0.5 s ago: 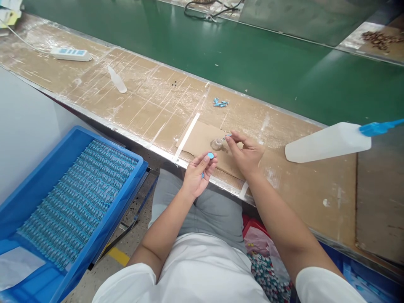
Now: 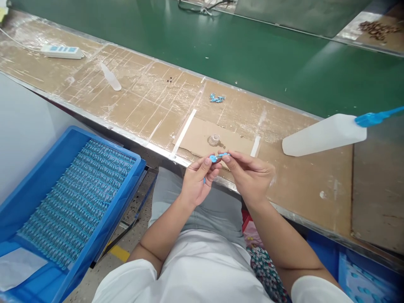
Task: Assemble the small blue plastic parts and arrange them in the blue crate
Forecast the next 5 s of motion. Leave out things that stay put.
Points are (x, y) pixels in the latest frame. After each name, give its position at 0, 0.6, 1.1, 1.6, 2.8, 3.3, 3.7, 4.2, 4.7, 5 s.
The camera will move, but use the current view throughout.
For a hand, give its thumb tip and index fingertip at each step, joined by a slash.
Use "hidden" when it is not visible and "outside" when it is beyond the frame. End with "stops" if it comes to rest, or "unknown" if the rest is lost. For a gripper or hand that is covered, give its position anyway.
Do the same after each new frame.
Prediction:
round blue plastic base: (213, 158) (211, 163) (209, 162) (208, 164) (205, 177) (201, 181) (202, 169) (199, 164) (203, 167) (205, 169)
small blue plastic figure: (222, 156) (218, 161) (216, 162) (214, 163) (212, 171) (208, 173) (209, 162) (205, 161) (211, 163) (216, 164)
handful of blue plastic discs: (205, 181) hidden hidden hidden (195, 177) (193, 179) hidden hidden hidden hidden
left hand: (211, 158)/(212, 155) (209, 162)/(210, 159) (208, 162)/(209, 160) (208, 166)/(207, 160) (204, 177)/(201, 173) (202, 181)/(198, 177) (202, 170)/(199, 167) (198, 163)/(197, 161) (202, 169)/(203, 160) (205, 174)/(205, 163)
right hand: (225, 160)/(228, 153) (220, 166)/(225, 159) (219, 167)/(223, 161) (215, 169)/(219, 162) (204, 178)/(210, 158) (199, 180)/(204, 164) (205, 165)/(211, 155) (201, 164)/(216, 154) (209, 166)/(223, 162) (213, 166)/(226, 162)

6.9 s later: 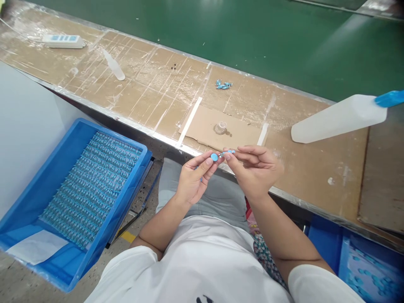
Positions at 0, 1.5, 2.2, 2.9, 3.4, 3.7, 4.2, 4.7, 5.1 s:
round blue plastic base: (214, 157) (213, 159) (216, 166) (216, 182) (222, 183) (223, 186) (220, 176) (225, 165) (228, 174)
small blue plastic figure: (227, 152) (221, 158) (224, 162) (226, 175) (233, 175) (235, 181) (232, 170) (237, 164) (240, 178)
handful of blue plastic discs: hidden hidden (200, 170) (202, 176) (204, 179) (205, 181) (201, 178) (204, 184) (201, 181)
left hand: (212, 159)/(210, 152) (213, 161)/(211, 155) (217, 168)/(212, 162) (220, 184)/(209, 177) (227, 186)/(215, 177) (227, 188)/(217, 179) (223, 176)/(215, 171) (225, 177)/(223, 165) (227, 186)/(228, 177)
right hand: (224, 158)/(238, 150) (218, 162)/(229, 153) (221, 165)/(228, 154) (217, 179)/(222, 167) (224, 181)/(233, 164) (225, 183)/(234, 164) (224, 174)/(233, 157) (226, 169)/(243, 153) (227, 176)/(246, 167)

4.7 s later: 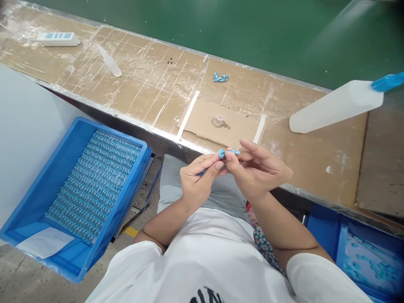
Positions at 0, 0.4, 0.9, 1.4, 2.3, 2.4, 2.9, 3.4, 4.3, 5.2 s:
round blue plastic base: (222, 154) (224, 162) (218, 157) (210, 167) (181, 97) (181, 91) (181, 89) stops
small blue plastic figure: (233, 152) (235, 165) (227, 151) (218, 158) (183, 91) (182, 85) stops
round blue plastic base: hidden hidden hidden hidden hidden hidden hidden hidden (191, 164) (186, 139)
handful of blue plastic discs: (202, 173) (199, 171) (196, 168) (191, 171) (171, 165) (164, 164) (145, 158) (155, 149) (185, 168) (184, 157)
left hand: (222, 165)/(220, 155) (224, 174)/(224, 164) (215, 162)/(213, 156) (210, 166)/(206, 164) (166, 151)/(168, 144) (160, 152)/(159, 146) (141, 149)/(138, 147) (148, 136)/(149, 134) (184, 150)/(190, 149) (183, 139)/(182, 135)
right hand: (223, 158)/(239, 141) (224, 166)/(241, 154) (223, 153)/(232, 142) (209, 165)/(217, 148) (181, 95)/(188, 88) (181, 89)/(184, 85) (181, 88)/(182, 81) (164, 139)/(162, 129) (210, 175)/(195, 175) (226, 81)/(229, 81)

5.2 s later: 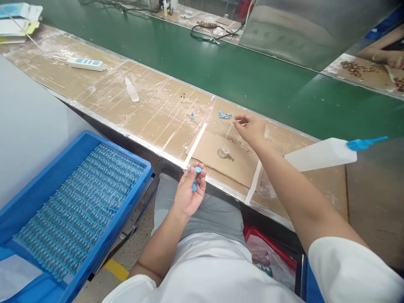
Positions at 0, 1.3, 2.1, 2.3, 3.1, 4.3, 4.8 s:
round blue plastic base: (198, 169) (199, 166) (209, 173) (211, 172) (212, 174) (223, 177) (220, 178)
small blue plastic figure: hidden (229, 124) (235, 142) (239, 142) (229, 149) (232, 176) (229, 176)
handful of blue plastic discs: (194, 187) (194, 183) (203, 192) (204, 192) (206, 193) hidden hidden
left hand: (195, 168)/(195, 164) (198, 167)/(196, 161) (207, 176)/(205, 167) (209, 176)/(206, 167) (210, 176)/(211, 171) (224, 179)/(220, 173) (221, 178)/(217, 173)
right hand: (233, 120)/(235, 119) (227, 128)/(229, 124) (237, 145)/(236, 142) (241, 144)/(240, 140) (230, 150)/(229, 148) (235, 181)/(239, 173) (232, 181)/(234, 173)

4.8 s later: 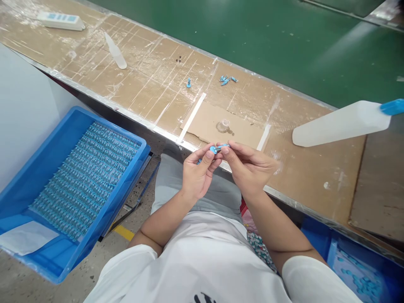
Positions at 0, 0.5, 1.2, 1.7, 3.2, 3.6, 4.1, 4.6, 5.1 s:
round blue plastic base: (213, 150) (212, 150) (212, 153) (216, 158) (222, 170) (215, 165) (201, 93) (187, 86) (188, 85)
small blue plastic figure: (222, 146) (221, 148) (221, 151) (225, 154) (230, 163) (223, 158) (206, 85) (189, 81) (189, 81)
handful of blue plastic discs: hidden hidden (197, 163) (199, 165) (201, 170) (196, 166) (182, 156) (159, 151) (159, 149)
left hand: (214, 150)/(211, 145) (214, 152)/(207, 146) (214, 156)/(207, 149) (219, 162)/(214, 154) (223, 170)/(219, 163) (216, 165)/(212, 161) (178, 136)/(189, 138) (154, 139)/(160, 132) (152, 136)/(161, 129)
right hand: (225, 151)/(229, 144) (222, 153)/(226, 146) (219, 157)/(225, 148) (222, 160)/(229, 151) (225, 169)/(235, 150) (218, 165)/(227, 154) (204, 89)/(211, 85) (191, 83)/(194, 79) (196, 78)/(198, 72)

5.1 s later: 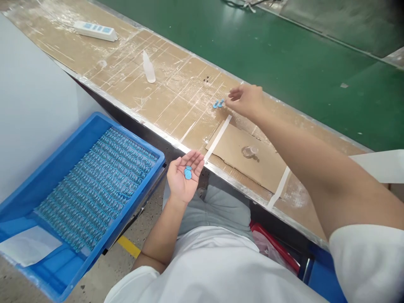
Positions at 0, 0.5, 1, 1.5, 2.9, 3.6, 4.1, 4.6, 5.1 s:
round blue plastic base: hidden (203, 180) (236, 182) (229, 169) (235, 170) (237, 172) (241, 172) (240, 168) (253, 177)
small blue plastic figure: hidden hidden hidden hidden (260, 141) (267, 145) (255, 149) (269, 146) (273, 177)
handful of blue plastic discs: (188, 173) (202, 175) (224, 198) (225, 186) (227, 187) (228, 189) (231, 189) (231, 187) hidden
left hand: (182, 158)/(192, 153) (195, 160)/(209, 156) (231, 183)/(234, 175) (229, 172)/(225, 164) (231, 171)/(235, 167) (234, 174)/(233, 167) (238, 173)/(237, 168) (238, 170)/(237, 165) (253, 178)/(248, 172)
right hand: (227, 102)/(229, 96) (206, 189)/(203, 183) (243, 187)/(240, 169) (248, 156)/(251, 149) (264, 144)/(264, 141) (268, 150)/(267, 144) (259, 150)/(255, 147) (272, 149)/(269, 144) (278, 185)/(277, 175)

